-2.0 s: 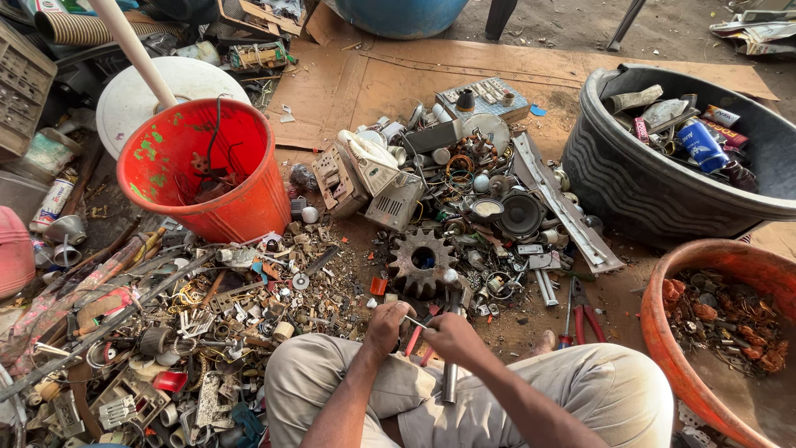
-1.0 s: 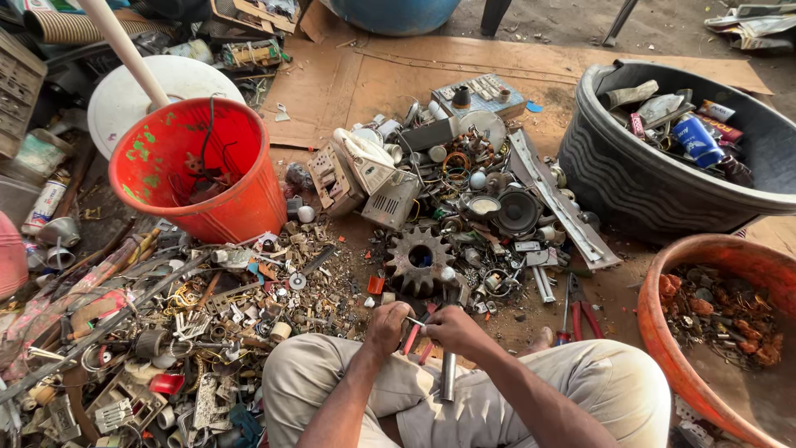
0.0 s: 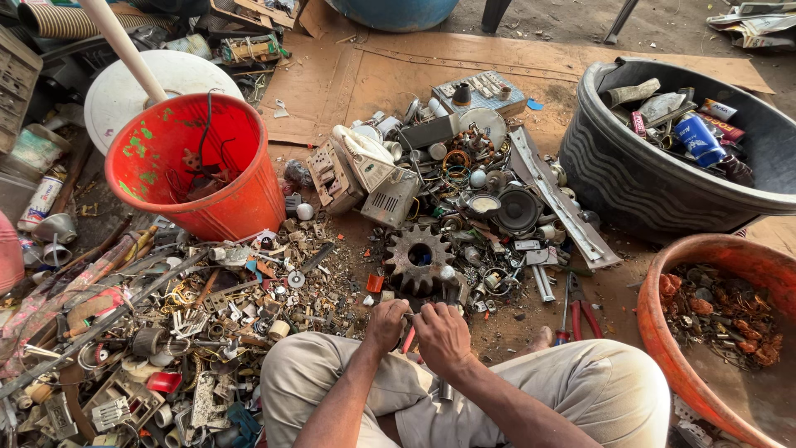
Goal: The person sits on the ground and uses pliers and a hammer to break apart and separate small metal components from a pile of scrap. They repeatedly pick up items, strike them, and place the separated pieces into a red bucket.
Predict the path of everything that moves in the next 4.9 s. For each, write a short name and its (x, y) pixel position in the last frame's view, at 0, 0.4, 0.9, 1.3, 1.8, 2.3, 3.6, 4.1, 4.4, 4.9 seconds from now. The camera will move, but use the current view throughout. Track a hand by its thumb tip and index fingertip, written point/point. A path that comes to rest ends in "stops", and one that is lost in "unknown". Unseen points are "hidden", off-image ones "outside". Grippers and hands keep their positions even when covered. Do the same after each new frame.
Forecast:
green-handled screwdriver: (414, 317) (416, 317) (415, 319) (412, 316) (415, 318) hidden hidden (412, 319) (419, 314) (430, 307)
left hand: (402, 314)/(407, 310) (399, 300)/(408, 312) (402, 301)/(411, 317) (400, 300)/(409, 312) (394, 294)/(404, 314) (397, 291)/(409, 322) (402, 290)/(415, 319) (408, 294)/(412, 326) (390, 283)/(405, 285) (404, 294)/(405, 300)
right hand: (424, 332)/(424, 326) (428, 325)/(431, 314) (422, 323)/(425, 330) (428, 328)/(419, 318) (417, 320)/(421, 312) (412, 318)/(413, 312) (418, 317)/(421, 320) (412, 324)/(413, 319) (466, 299)/(467, 284) (428, 315)/(427, 299)

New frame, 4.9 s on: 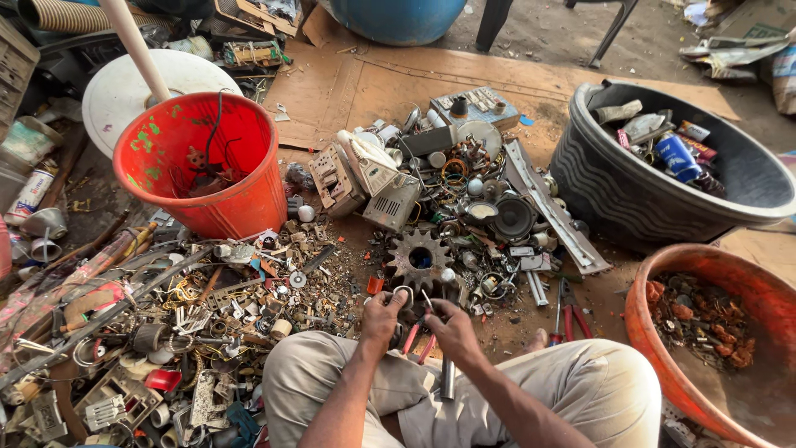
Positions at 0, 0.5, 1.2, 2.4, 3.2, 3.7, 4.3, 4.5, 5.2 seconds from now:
green-handled screwdriver: (429, 304) (427, 302) (428, 300) (409, 326) (407, 330) (407, 329) (405, 326) (407, 324) (411, 323)
small round metal and black plastic assembly: (400, 309) (412, 309) (411, 308) (393, 322) (396, 332) stops
left hand: (404, 290)/(404, 297) (405, 295)/(410, 309) (405, 299)/(411, 293) (386, 293)/(398, 304) stops
right hand: (427, 312)/(426, 297) (426, 310)/(420, 314) (421, 311)/(418, 313) (415, 332)/(409, 323) (417, 339)/(406, 325) (416, 332)/(417, 334) (413, 350)/(419, 330) (415, 346)/(421, 328) (423, 331)/(426, 315)

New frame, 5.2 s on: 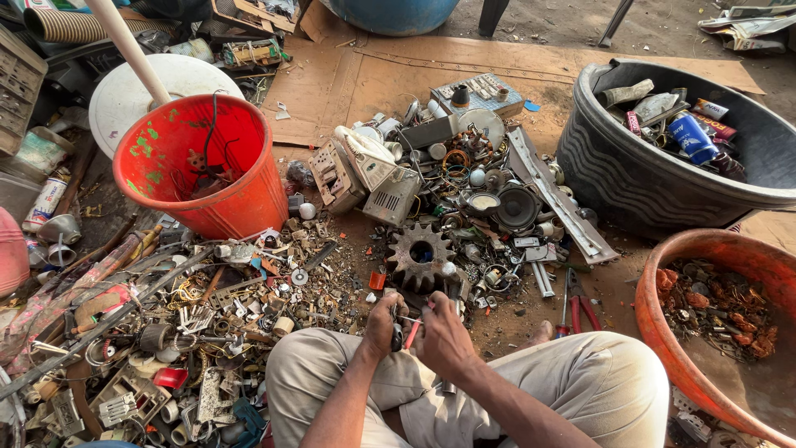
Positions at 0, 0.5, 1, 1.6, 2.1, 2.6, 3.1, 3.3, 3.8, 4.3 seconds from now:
green-handled screwdriver: (413, 321) (411, 319) (411, 320) (410, 320) hidden hidden hidden hidden hidden (469, 339)
small round metal and black plastic assembly: (397, 329) (396, 328) (395, 329) (395, 328) (404, 325) (407, 323) (407, 317) (414, 321) (415, 319) (431, 356)
left hand: (392, 295)/(400, 304) (393, 296)/(401, 304) (393, 295)/(403, 307) (393, 294)/(402, 305) (400, 296)/(410, 305) (404, 299)/(414, 307) (401, 290)/(416, 297) (415, 299)/(423, 304) (412, 318)/(420, 313) (420, 348)/(429, 350)
right hand: (426, 330)/(428, 313) (429, 326)/(426, 319) (431, 326)/(429, 318) (427, 327)/(425, 318) (407, 323)/(406, 318) (412, 321)/(413, 322) (420, 312)/(422, 300) (414, 317)/(412, 304) (419, 315)/(420, 306) (450, 346)/(444, 348)

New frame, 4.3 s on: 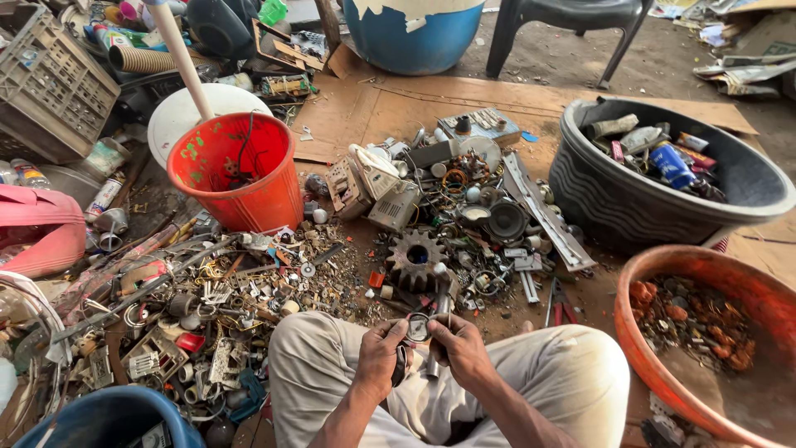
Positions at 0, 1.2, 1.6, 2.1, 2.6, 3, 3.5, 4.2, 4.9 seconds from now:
green-handled screwdriver: (449, 319) hidden hidden hidden (436, 280) hidden hidden hidden hidden
small round metal and black plastic assembly: (414, 331) hidden (381, 370) (374, 369) (422, 293) (430, 286) hidden hidden hidden
small round metal disc with pale center: (474, 214) (474, 214) (474, 214) (474, 214) (474, 214) (474, 214) (474, 214) (486, 218) (491, 225)
left hand: (404, 321)/(413, 325) (375, 353)/(384, 361) (383, 346)/(391, 350) (366, 341)/(382, 350) (400, 271)/(420, 271) (406, 267)/(417, 262) (379, 275)/(373, 277) (382, 272)/(374, 267) (385, 273)/(380, 269)
right hand: (431, 323)/(427, 327) (459, 243)/(465, 235) (453, 247)/(457, 246) (451, 246)/(455, 246) (428, 290)/(428, 285) (440, 284)/(440, 280) (516, 235)/(510, 240) (491, 232)/(496, 231) (466, 212)/(466, 222)

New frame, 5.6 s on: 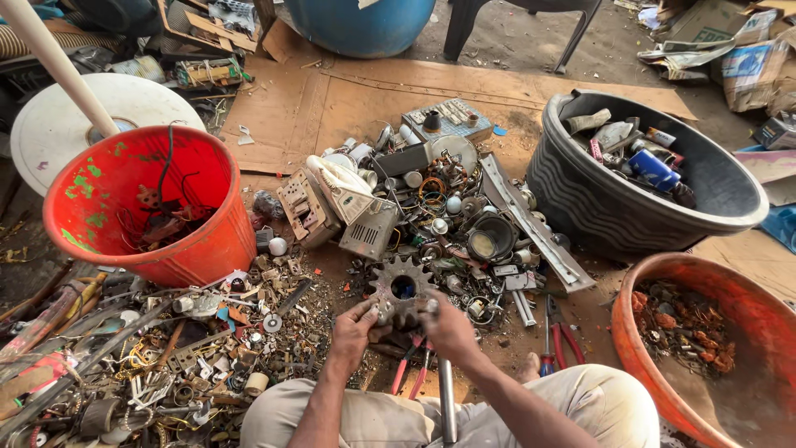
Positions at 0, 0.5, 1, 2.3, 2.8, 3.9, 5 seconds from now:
steel hammer: (444, 371) (444, 356) (435, 327) (419, 326) (437, 354) (420, 370) (421, 354)
small shiny metal component: (383, 312) (376, 308) (381, 302) (380, 311) (383, 298) (409, 348) hidden
left hand: (377, 311)/(381, 300) (388, 311)/(373, 289) (393, 315)/(368, 283) (392, 316)/(366, 284) (390, 310)/(377, 285) (424, 356)/(411, 336) (399, 344)/(404, 359)
right hand: (428, 315)/(430, 298) (431, 349)/(448, 348) (422, 331)/(429, 326) (409, 330)/(422, 328) (421, 348)/(428, 357) (420, 339)/(420, 340) (417, 362)/(414, 358)

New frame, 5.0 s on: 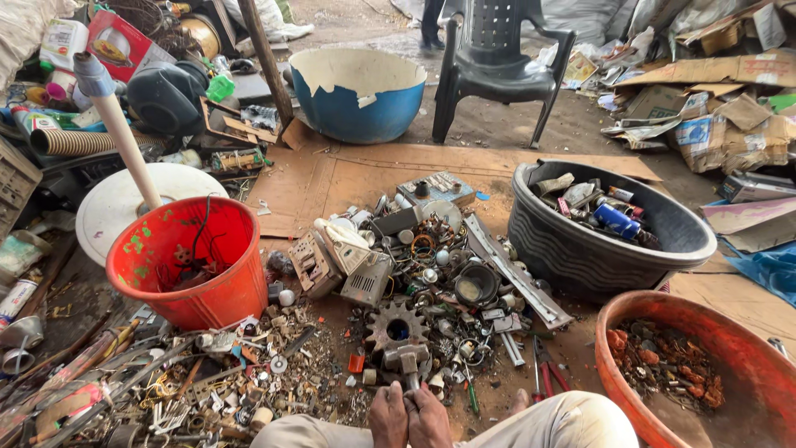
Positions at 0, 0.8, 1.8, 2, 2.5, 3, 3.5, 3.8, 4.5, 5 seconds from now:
steel hammer: (412, 381) (412, 381) (412, 381) (412, 381) (412, 381) (412, 381) (412, 380) (411, 375) (410, 357) (413, 353)
small shiny metal component: hidden (378, 388) (384, 382) (386, 382) (388, 383) (389, 379) (375, 343) (374, 351) (377, 354) (379, 356)
left hand: (393, 378)/(399, 395) (370, 376)/(375, 370) (393, 390)/(385, 377) (390, 388)/(385, 374) (390, 386)/(386, 374) (390, 383)/(383, 375) (368, 347)/(365, 337) (370, 350)/(367, 343) (380, 352)/(375, 346) (380, 357)/(377, 349)
right hand: (409, 395)/(407, 392) (490, 336)/(482, 334) (472, 363)/(462, 361) (476, 369)/(464, 367) (476, 356)/(470, 358) (588, 299)/(599, 293) (416, 404)/(419, 394) (403, 384)/(405, 388) (408, 373)/(420, 370) (411, 369)/(422, 365)

